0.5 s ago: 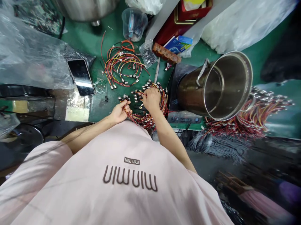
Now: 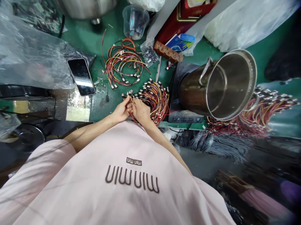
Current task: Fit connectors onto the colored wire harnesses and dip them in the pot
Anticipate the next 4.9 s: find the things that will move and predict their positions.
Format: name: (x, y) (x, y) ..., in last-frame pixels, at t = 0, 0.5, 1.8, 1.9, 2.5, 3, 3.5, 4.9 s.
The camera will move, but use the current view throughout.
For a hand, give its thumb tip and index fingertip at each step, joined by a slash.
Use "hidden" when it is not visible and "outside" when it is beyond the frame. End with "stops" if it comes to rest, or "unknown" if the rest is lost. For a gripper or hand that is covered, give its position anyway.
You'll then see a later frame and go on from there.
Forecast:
right hand: (132, 103)/(132, 102) (130, 107)/(130, 101) (144, 100)/(144, 103) (139, 104)/(139, 106) (158, 94)/(162, 98) (155, 96)/(159, 97) (157, 93)/(156, 95) (139, 107)/(135, 108)

